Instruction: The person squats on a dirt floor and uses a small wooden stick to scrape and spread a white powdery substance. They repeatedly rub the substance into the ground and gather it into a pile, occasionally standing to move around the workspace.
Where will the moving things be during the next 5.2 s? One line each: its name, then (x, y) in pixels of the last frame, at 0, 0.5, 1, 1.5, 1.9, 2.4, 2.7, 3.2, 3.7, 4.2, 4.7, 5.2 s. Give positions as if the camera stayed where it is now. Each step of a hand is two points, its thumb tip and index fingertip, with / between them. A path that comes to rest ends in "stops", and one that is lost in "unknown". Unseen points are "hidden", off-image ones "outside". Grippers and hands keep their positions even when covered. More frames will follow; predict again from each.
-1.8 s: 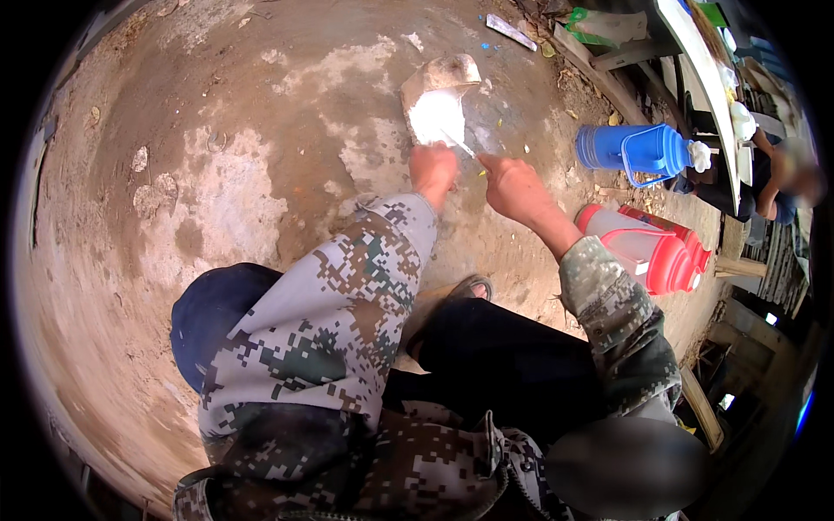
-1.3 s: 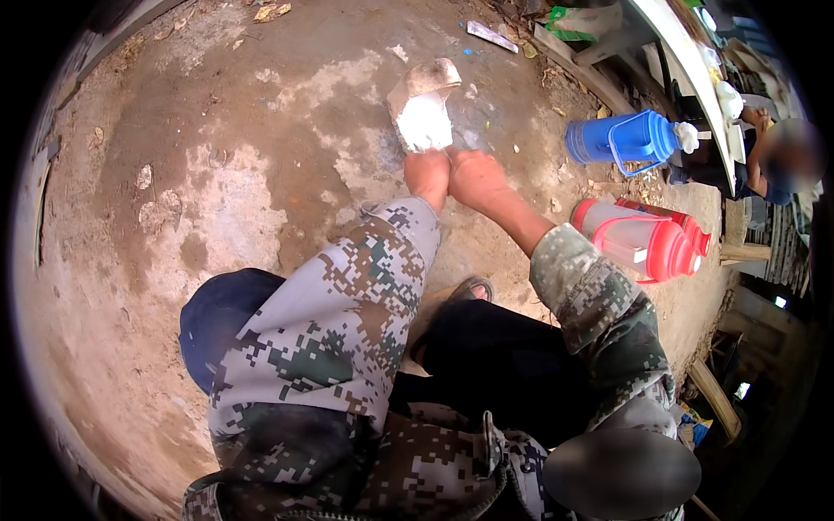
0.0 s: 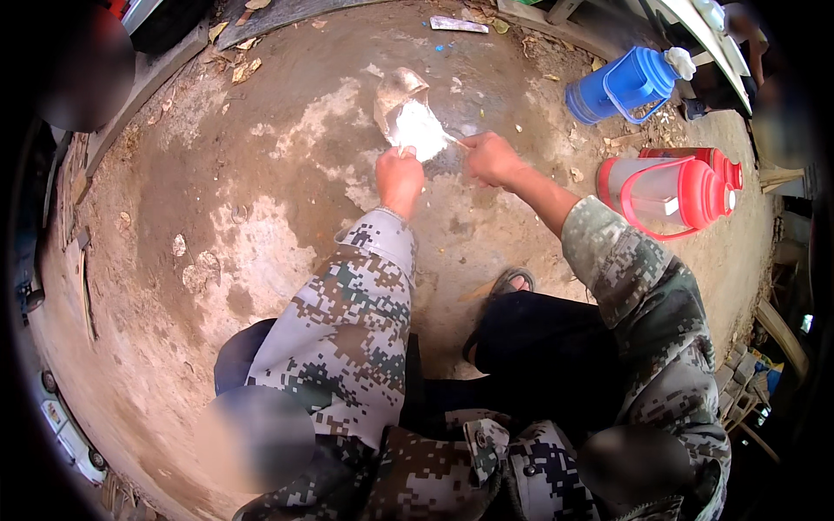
long flat wooden stick: (452, 139) (450, 152) (429, 145) (428, 130) (440, 132) (464, 143) (463, 147) (435, 138) (448, 136) (440, 123) (450, 127) (451, 143)
short flat wooden stick: (403, 146) (361, 160) (363, 155) (374, 160) (392, 162) (400, 166) (412, 168) (410, 166) (408, 169) (399, 167) (401, 163) (394, 170)
left hand: (412, 149)/(413, 158) (366, 173)/(365, 176) (366, 174)/(363, 173) (382, 178)/(384, 180) (401, 177)/(400, 181) (408, 180)/(410, 184) (422, 179)/(421, 183) (420, 171)/(421, 176) (416, 179)/(417, 181) (407, 183)/(404, 176) (405, 173)/(397, 172) (397, 178)/(388, 182)
right hand: (474, 160)/(458, 150) (483, 171)/(460, 162) (446, 164)/(426, 152) (455, 161)/(437, 153) (464, 159)/(462, 152) (510, 161)/(491, 158) (504, 166)/(482, 157) (454, 156)/(452, 152) (480, 161)/(469, 153) (487, 149)/(471, 139) (479, 148)/(466, 142) (489, 161)/(466, 147)

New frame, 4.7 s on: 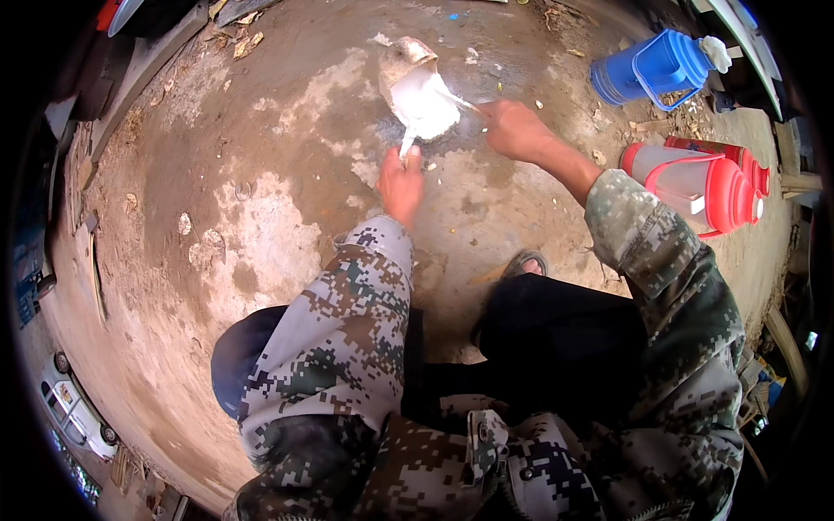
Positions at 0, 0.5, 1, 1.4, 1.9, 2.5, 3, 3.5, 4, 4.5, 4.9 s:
long flat wooden stick: (460, 103) (460, 121) (458, 109) (444, 97) (449, 102) (457, 110) (460, 111) (460, 115) (469, 99) (457, 112) (467, 105)
left hand: (412, 151)/(404, 150) (404, 157)/(395, 160) (414, 153)/(402, 162) (420, 150)/(406, 153) (419, 152)/(406, 151) (411, 151)/(406, 147) (421, 139)/(419, 137) (424, 142)/(425, 142) (426, 127)/(419, 136) (428, 136)/(421, 142) (425, 136)/(417, 145)
right hand: (491, 127)/(478, 119) (501, 141)/(477, 126) (497, 126)/(478, 114) (500, 123)/(475, 104) (484, 118)/(472, 114) (486, 122)/(472, 113) (491, 132)/(480, 120) (491, 136)/(483, 122) (502, 118)/(489, 103) (501, 135)/(482, 115) (496, 123)/(481, 111)

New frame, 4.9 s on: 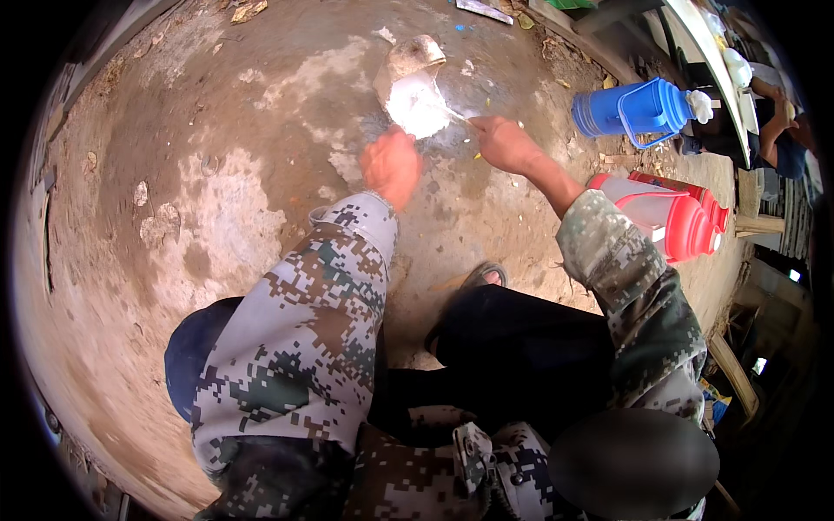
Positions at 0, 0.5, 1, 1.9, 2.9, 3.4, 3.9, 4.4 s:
left hand: (413, 139)/(402, 146) (408, 141)/(406, 139) (404, 129)/(398, 127) (405, 137)/(400, 131) (408, 138)/(404, 131) (406, 151)/(400, 144) stops

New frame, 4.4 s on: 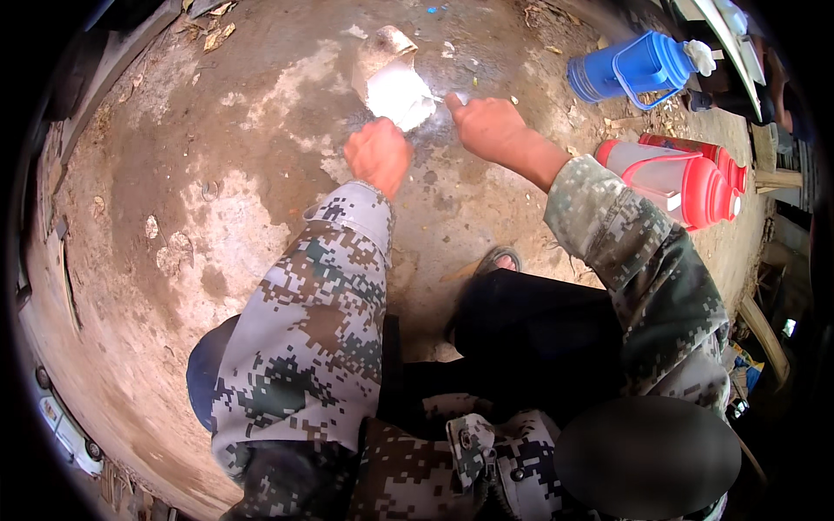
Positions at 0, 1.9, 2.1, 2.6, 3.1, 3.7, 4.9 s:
long flat wooden stick: (437, 99) (411, 132) (414, 126) (438, 138) (428, 139) (418, 139) (416, 144)
short flat wooden stick: hidden (385, 120) (397, 121) (428, 123) (436, 94) (414, 89) (423, 116)
left hand: (398, 136)/(390, 139) (391, 122)/(396, 133) (400, 111)/(414, 118) (442, 151)/(441, 130) (451, 141)/(462, 144) (430, 149)/(439, 160) (428, 155)/(436, 161)
right hand: (469, 123)/(459, 108) (425, 160)/(414, 141) (409, 107)/(408, 130) (430, 124)/(434, 136) (445, 96)/(457, 88) (441, 110)/(428, 90) (456, 129)/(448, 118)

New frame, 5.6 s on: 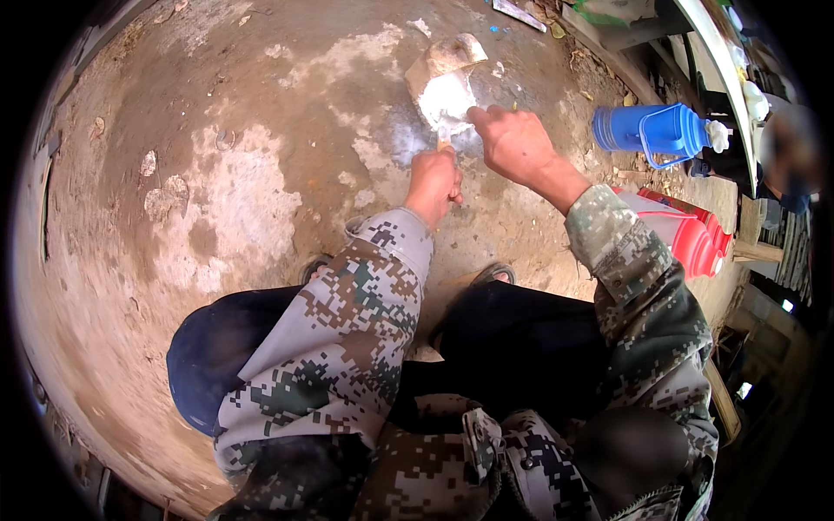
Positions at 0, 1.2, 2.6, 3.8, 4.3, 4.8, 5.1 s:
long flat wooden stick: (443, 141) (440, 143) (434, 139) (435, 134) (433, 136) (423, 140) (427, 139)
short flat wooden stick: (463, 119) (461, 81) (457, 111) (462, 120) (474, 91) (448, 119) (461, 89)
left hand: (453, 152)/(457, 160) (446, 157)/(450, 174) (440, 156)/(440, 165) (437, 149)/(433, 161) (439, 157)/(437, 167) (428, 159)/(423, 167) (430, 157)/(426, 166)
right hand: (490, 134)/(484, 122) (477, 98)/(472, 91) (490, 130)/(482, 116) (488, 137)/(483, 126) (490, 98)/(481, 88) (473, 137)/(471, 126) (480, 106)/(477, 102)

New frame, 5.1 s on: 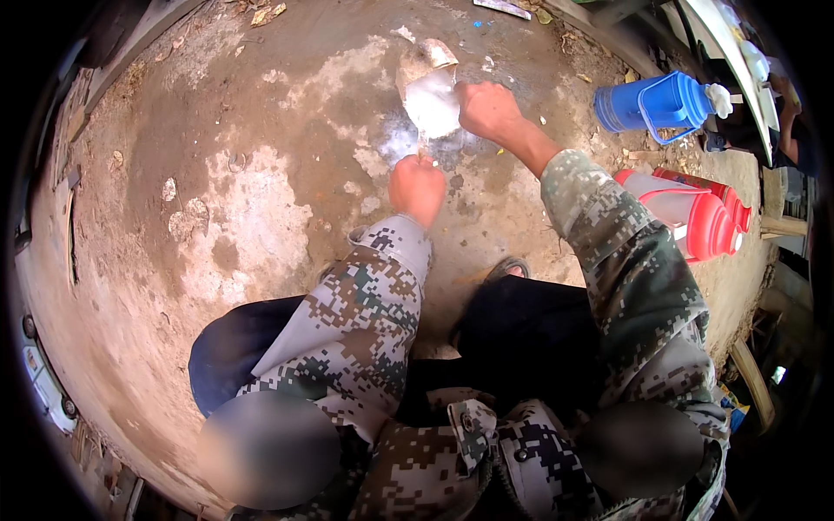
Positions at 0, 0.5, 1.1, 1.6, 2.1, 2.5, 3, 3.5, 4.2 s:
long flat wooden stick: (422, 143) (419, 140) (409, 147) (402, 139) (405, 150) (407, 150) (384, 142) (392, 137) (416, 139)
short flat wooden stick: (450, 90) (453, 121) (445, 89) (473, 90) (455, 87) (444, 98) (450, 96) (475, 97) (474, 95)
left hand: (427, 161)/(425, 170) (420, 158)/(415, 168) (414, 169)/(403, 173) (399, 180)/(387, 181) (404, 181)/(394, 183) (409, 177)/(399, 181) (368, 185)/(361, 187) (380, 179)/(373, 187) (412, 166)/(405, 175)
right hand: (470, 104)/(468, 101) (475, 147)/(472, 135) (464, 102)/(461, 97) (494, 96)/(485, 86) (478, 102)/(474, 95) (470, 118)/(463, 108) (462, 91)/(454, 85) (495, 98)/(483, 93) (497, 101)/(487, 92)

